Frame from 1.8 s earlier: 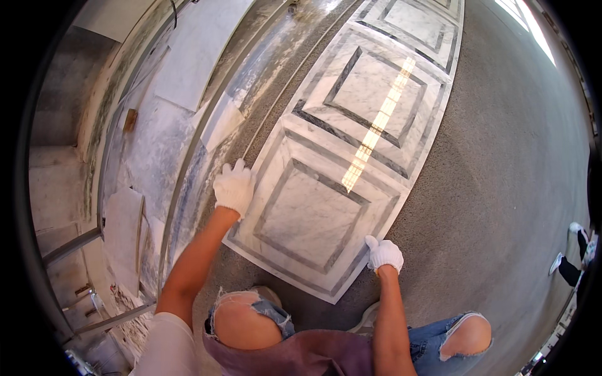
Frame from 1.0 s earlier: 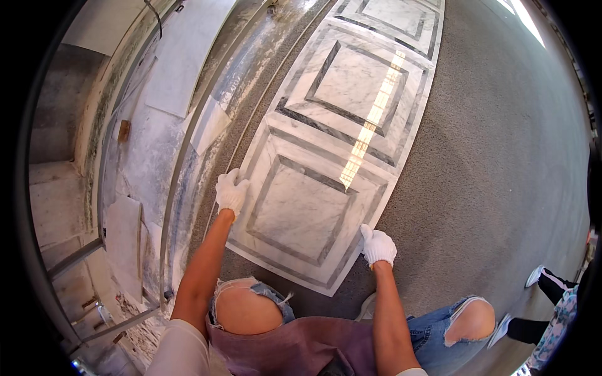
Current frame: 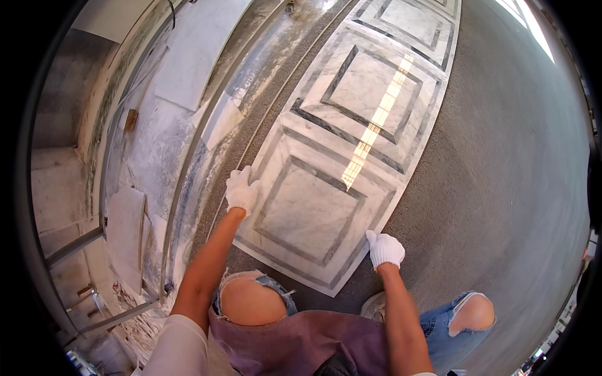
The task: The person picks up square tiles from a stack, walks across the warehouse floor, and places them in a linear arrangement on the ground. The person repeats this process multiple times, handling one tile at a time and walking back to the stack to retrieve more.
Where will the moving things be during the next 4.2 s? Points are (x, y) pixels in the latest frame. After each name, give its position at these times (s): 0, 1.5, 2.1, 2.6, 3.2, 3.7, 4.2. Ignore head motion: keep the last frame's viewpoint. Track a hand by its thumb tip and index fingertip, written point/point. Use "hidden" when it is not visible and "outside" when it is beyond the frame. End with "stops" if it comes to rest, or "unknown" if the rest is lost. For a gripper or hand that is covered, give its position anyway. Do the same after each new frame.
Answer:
square marble tile with grey frame pattern: (309, 210) (336, 215) (336, 215) (336, 215) hidden hidden hidden
left hand: (258, 184)/(250, 168) (308, 257)/(303, 243) unknown
right hand: (371, 232)/(377, 244) (363, 254)/(384, 239) unknown

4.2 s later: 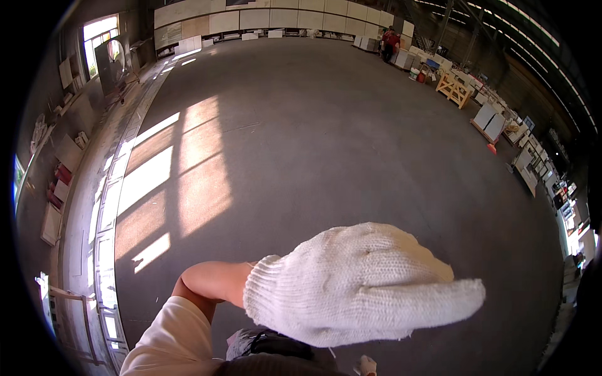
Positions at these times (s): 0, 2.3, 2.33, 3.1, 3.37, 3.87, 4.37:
left hand: (391, 320)/(449, 274) (328, 76)/(325, 79) (327, 75)/(325, 78) (344, 54)/(343, 55) (340, 54)/(339, 56) (336, 51)/(335, 53) (337, 47)/(336, 48)
right hand: (355, 351)/(351, 354) (353, 64)/(353, 65) (351, 60)/(350, 62) (362, 70)/(362, 71) (361, 58)/(362, 59) (357, 61)/(357, 62) (354, 49)/(354, 50)

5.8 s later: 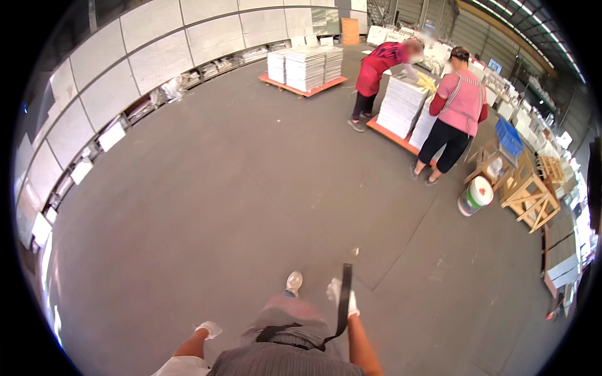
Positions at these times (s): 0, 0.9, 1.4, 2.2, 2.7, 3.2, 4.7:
left hand: (216, 333)/(217, 332) (296, 169)/(295, 172) (299, 122)/(297, 126) (307, 90)/(307, 92) (317, 81)/(316, 83) (350, 84)/(349, 87) (385, 81)/(383, 84)
right hand: (337, 286)/(331, 285) (377, 183)/(376, 186) (357, 147)/(356, 150) (345, 74)/(346, 77) (348, 106)/(345, 109) (378, 109)/(375, 112) (416, 94)/(420, 99)

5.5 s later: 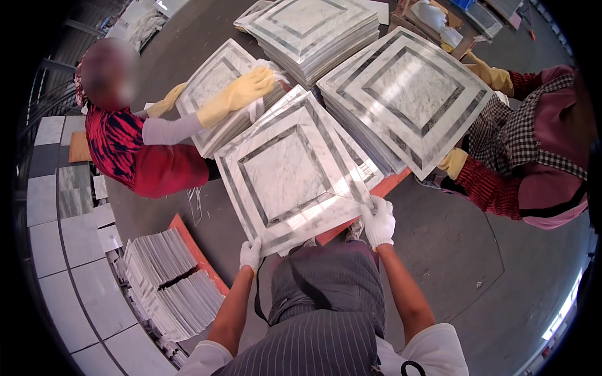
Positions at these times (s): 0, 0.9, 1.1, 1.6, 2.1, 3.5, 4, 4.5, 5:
square marble tile with dark frame pattern: (288, 175) (284, 174) (285, 172) (286, 175) (284, 175) (279, 175) (272, 179) (273, 178) (269, 181)
left hand: (258, 239)/(256, 245) (256, 236)/(260, 243) (255, 234)/(259, 243) (253, 234)/(255, 242) (246, 232)/(257, 230) (243, 242)/(260, 235) (243, 244)/(262, 235) (269, 239)/(274, 237) (275, 245)/(280, 240)
right hand: (363, 206)/(373, 199) (365, 205)/(375, 199) (363, 202)/(372, 196) (356, 195)/(363, 194) (360, 183)/(349, 179) (325, 221)/(319, 215) (314, 218)/(304, 213) (314, 216)/(301, 215) (323, 213)/(310, 207)

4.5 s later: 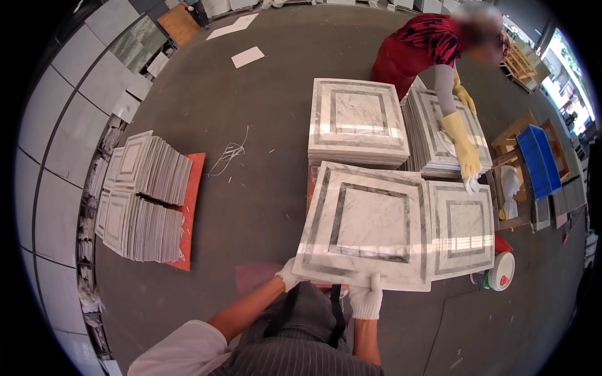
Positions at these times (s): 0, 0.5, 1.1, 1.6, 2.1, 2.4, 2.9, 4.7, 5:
square marble tile with dark frame pattern: (369, 224) (375, 227) (374, 230) (370, 231) (368, 231) (373, 234) (373, 234) hidden (370, 236)
plain white square sheet: hidden hidden (287, 257) (284, 254) (260, 237) (260, 234) (231, 241) (243, 67) (272, 61)
left hand: (304, 259)/(311, 260) (306, 267)/(313, 266) (252, 243)/(250, 246) (239, 245)/(237, 247) (202, 225)/(200, 229) (199, 224)/(195, 227) (157, 233)/(159, 234) (214, 72)/(216, 75) (246, 56)/(248, 57)
right hand: (380, 275)/(368, 266) (391, 277)/(380, 265) (392, 282)/(381, 275) (390, 284)/(381, 279) (383, 279)/(375, 274) (386, 283)/(379, 275) (386, 282)/(380, 277) (262, 88)/(264, 96) (273, 56)/(272, 60)

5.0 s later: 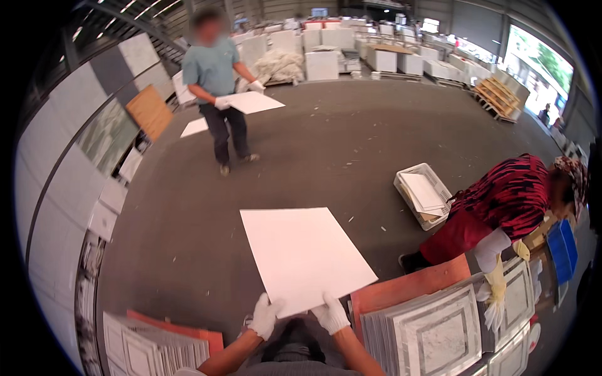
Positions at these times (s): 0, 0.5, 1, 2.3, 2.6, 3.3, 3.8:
plain white square sheet: (303, 257) (337, 220) (387, 187) (428, 196) stops
left hand: (281, 301)/(281, 297) (314, 190)/(319, 190) (375, 162)/(378, 164) (403, 194)/(399, 194) (370, 195)/(371, 196) (355, 246)/(357, 251) (351, 337)/(352, 338)
right hand: (326, 294)/(320, 287) (375, 243)/(367, 240) (411, 229)/(407, 229) (401, 208)/(397, 208) (385, 217)/(381, 220) (328, 282)/(331, 283) (312, 361)/(314, 359)

